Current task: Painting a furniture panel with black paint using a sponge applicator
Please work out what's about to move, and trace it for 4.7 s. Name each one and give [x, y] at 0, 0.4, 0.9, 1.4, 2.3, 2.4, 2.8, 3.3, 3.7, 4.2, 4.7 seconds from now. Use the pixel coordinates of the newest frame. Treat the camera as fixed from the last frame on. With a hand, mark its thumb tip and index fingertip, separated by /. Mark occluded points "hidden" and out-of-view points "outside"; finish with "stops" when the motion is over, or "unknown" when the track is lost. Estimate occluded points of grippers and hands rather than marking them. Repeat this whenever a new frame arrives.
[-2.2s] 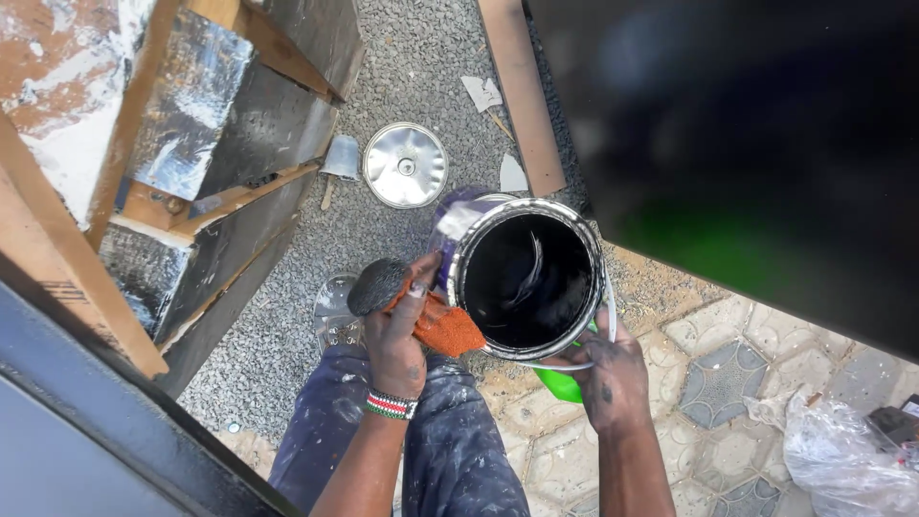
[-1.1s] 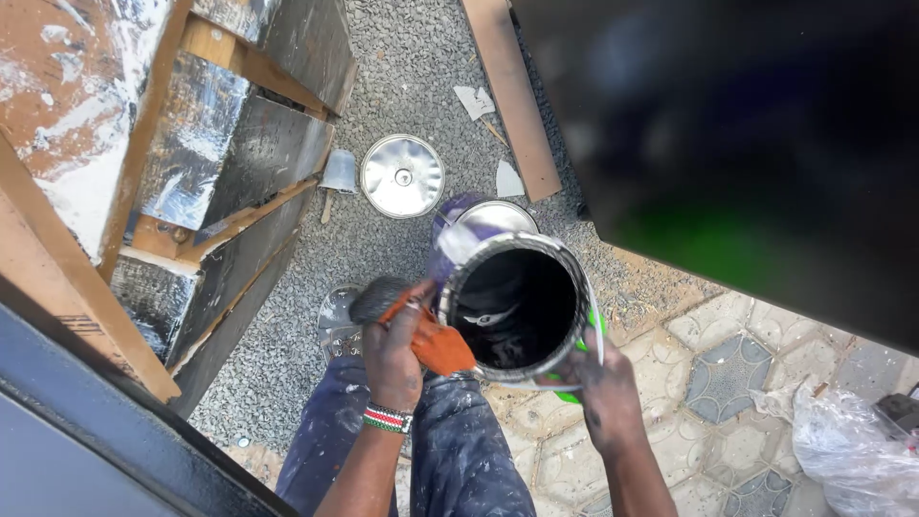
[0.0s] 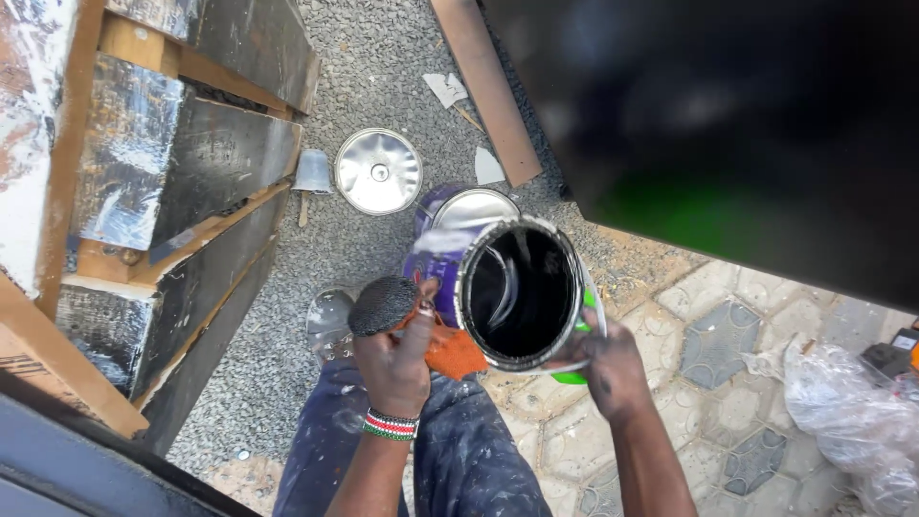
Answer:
open purple can of black paint: [507, 289] [499, 283] [527, 291] [502, 291] [510, 296] [537, 304] [513, 285] [524, 293] [505, 272] [544, 294] [511, 258]
black and orange sponge applicator: [402, 316] [382, 315] [409, 316] [393, 311] [404, 316] [433, 316] [399, 320] [409, 310] [389, 312] [436, 312] [389, 304]
left hand: [424, 299]/[421, 281] [401, 303]/[422, 310] [427, 304]/[437, 297] [419, 304]/[426, 282] [430, 306]/[440, 291] [448, 305]/[459, 303] [421, 298]/[429, 285] [422, 302]/[433, 289] [407, 300]/[421, 288] [455, 305]/[465, 296] [413, 287]/[426, 279]
right hand: [560, 368]/[551, 330] [568, 332]/[556, 322] [582, 352]/[571, 332] [559, 348]/[557, 330] [565, 351]/[565, 340] [586, 366]/[580, 337] [575, 351]/[563, 323] [576, 344]/[569, 325] [564, 328]/[562, 312] [582, 357]/[570, 362] [551, 333]/[556, 298]

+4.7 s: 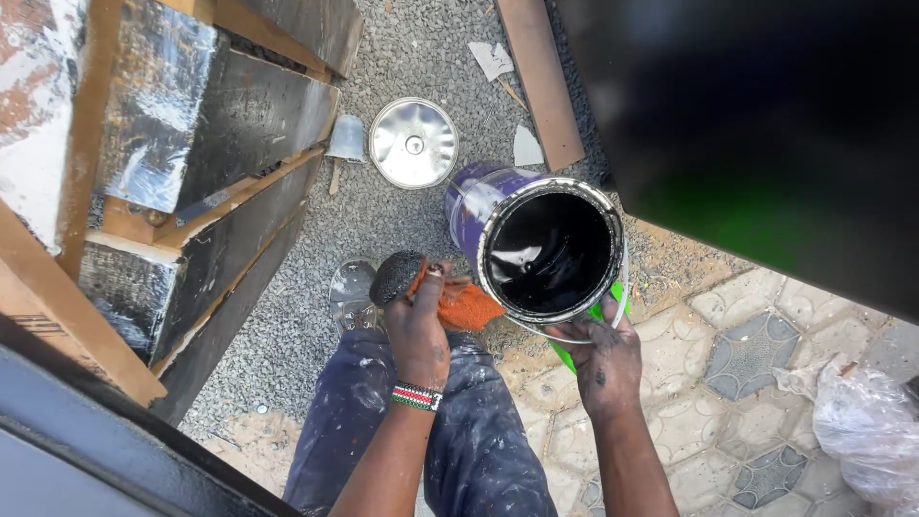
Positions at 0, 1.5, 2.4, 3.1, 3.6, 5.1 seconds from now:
black and orange sponge applicator: [416, 286] [260, 465] [145, 388] hidden [611, 115] [538, 220]
long dark furniture panel: [79, 445] [79, 445] outside outside outside outside
left hand: [443, 270]/[456, 262] outside/[328, 406] outside [3, 455]/[48, 451] [29, 326]/[188, 300] [479, 290]/[465, 263]
right hand: [580, 329]/[587, 293] [546, 383]/[551, 291] [53, 380]/[105, 429] unknown

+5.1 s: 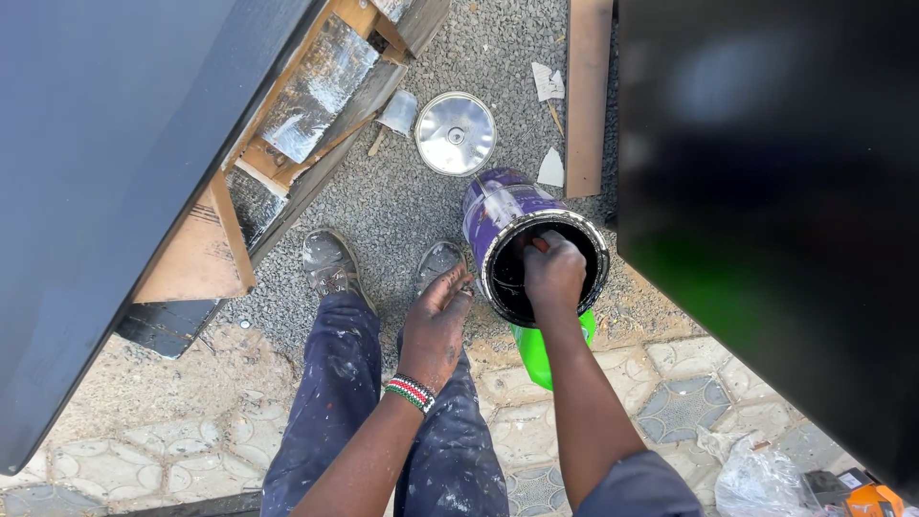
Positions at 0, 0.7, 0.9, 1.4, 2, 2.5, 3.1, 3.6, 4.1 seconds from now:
black and orange sponge applicator: [537, 246] [524, 287] [517, 292] [532, 250] [510, 280] [510, 294] [567, 193] outside [617, 255]
long dark furniture panel: [93, 144] [93, 144] [93, 144] [93, 144] [93, 144] [93, 144] [93, 144] [234, 57] [85, 36]
left hand: [473, 292]/[467, 265] [473, 279]/[475, 265] [475, 281]/[476, 265] [474, 277]/[474, 265] [469, 271]/[471, 258] [466, 271]/[471, 259] unknown
right hand: [531, 251]/[534, 242] [531, 275]/[518, 263] [526, 280]/[514, 270] [531, 252]/[533, 245] [517, 276]/[510, 269] [524, 287]/[516, 274] [588, 219]/[579, 171] outside [664, 219]/[608, 214]

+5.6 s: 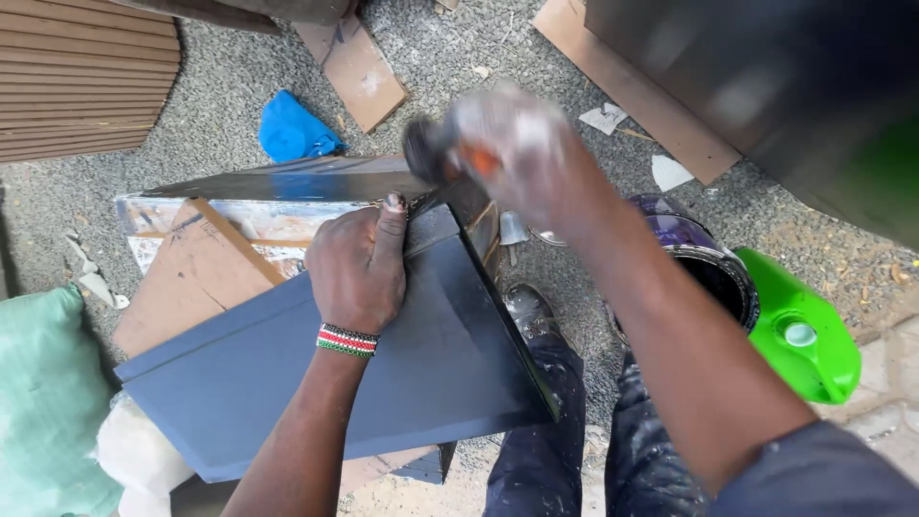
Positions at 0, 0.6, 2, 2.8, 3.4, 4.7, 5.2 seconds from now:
black and orange sponge applicator: [445, 151] [610, 381] [511, 235] [546, 437] [471, 180] [587, 481] [505, 464]
long dark furniture panel: [352, 359] [353, 352] [337, 357] [308, 361] [304, 368] [296, 361] [326, 334]
left hand: [388, 196]/[366, 257] [387, 190]/[382, 252] [384, 191]/[380, 246] [383, 195]/[388, 254] [381, 199]/[389, 257] [361, 240]/[355, 241] [359, 193]/[343, 226]
right hand: [469, 147]/[457, 138] [603, 395]/[603, 369] [540, 237]/[481, 213] [560, 473]/[532, 447] [475, 197]/[458, 195] [583, 466]/[586, 449] [491, 457]/[533, 376]

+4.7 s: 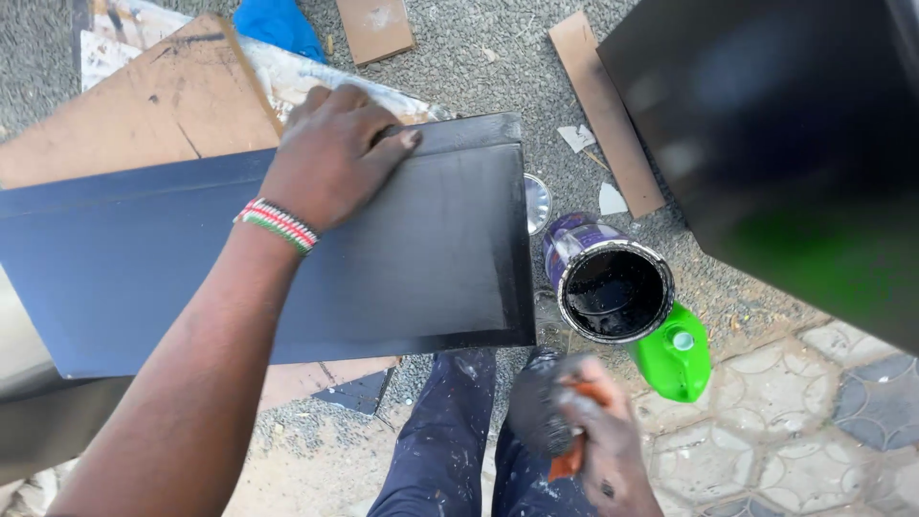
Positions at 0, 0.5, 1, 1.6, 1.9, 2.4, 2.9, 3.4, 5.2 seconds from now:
black and orange sponge applicator: [550, 412] [471, 394] [499, 167] [479, 234] outside [484, 141] [516, 235] [493, 97] hidden
long dark furniture panel: [266, 251] [313, 232] [370, 199] [352, 212] stops
left hand: [420, 133]/[400, 137] [437, 87]/[401, 116] [246, 51]/[234, 44] [377, 202]/[304, 142] [386, 204]/[310, 139] [400, 221]/[334, 149] [394, 217]/[335, 154] [393, 212]/[335, 151] [401, 226]/[351, 164]
right hand: [552, 397]/[551, 387] [474, 376]/[504, 326] [508, 146]/[504, 102] [478, 233]/[479, 233] outside [492, 138]/[494, 130] [528, 222]/[525, 221] [510, 100]/[477, 74] unknown

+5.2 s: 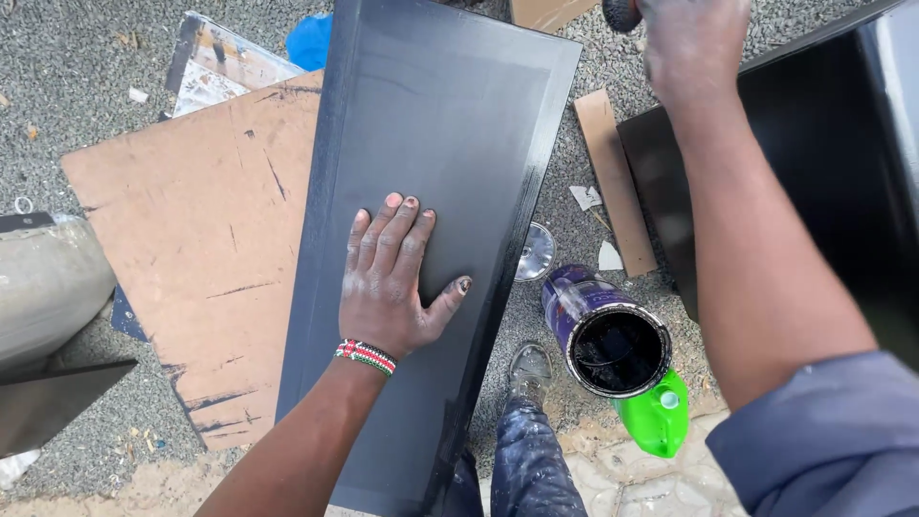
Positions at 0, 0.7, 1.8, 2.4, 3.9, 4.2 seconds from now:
black and orange sponge applicator: hidden [498, 372] [454, 493] [564, 448] [546, 377] [535, 298]
left hand: [469, 276]/[431, 215] [468, 270]/[435, 217] [409, 396]/[380, 358] [407, 354]/[366, 326] [403, 386]/[342, 362] [427, 311]/[375, 281]

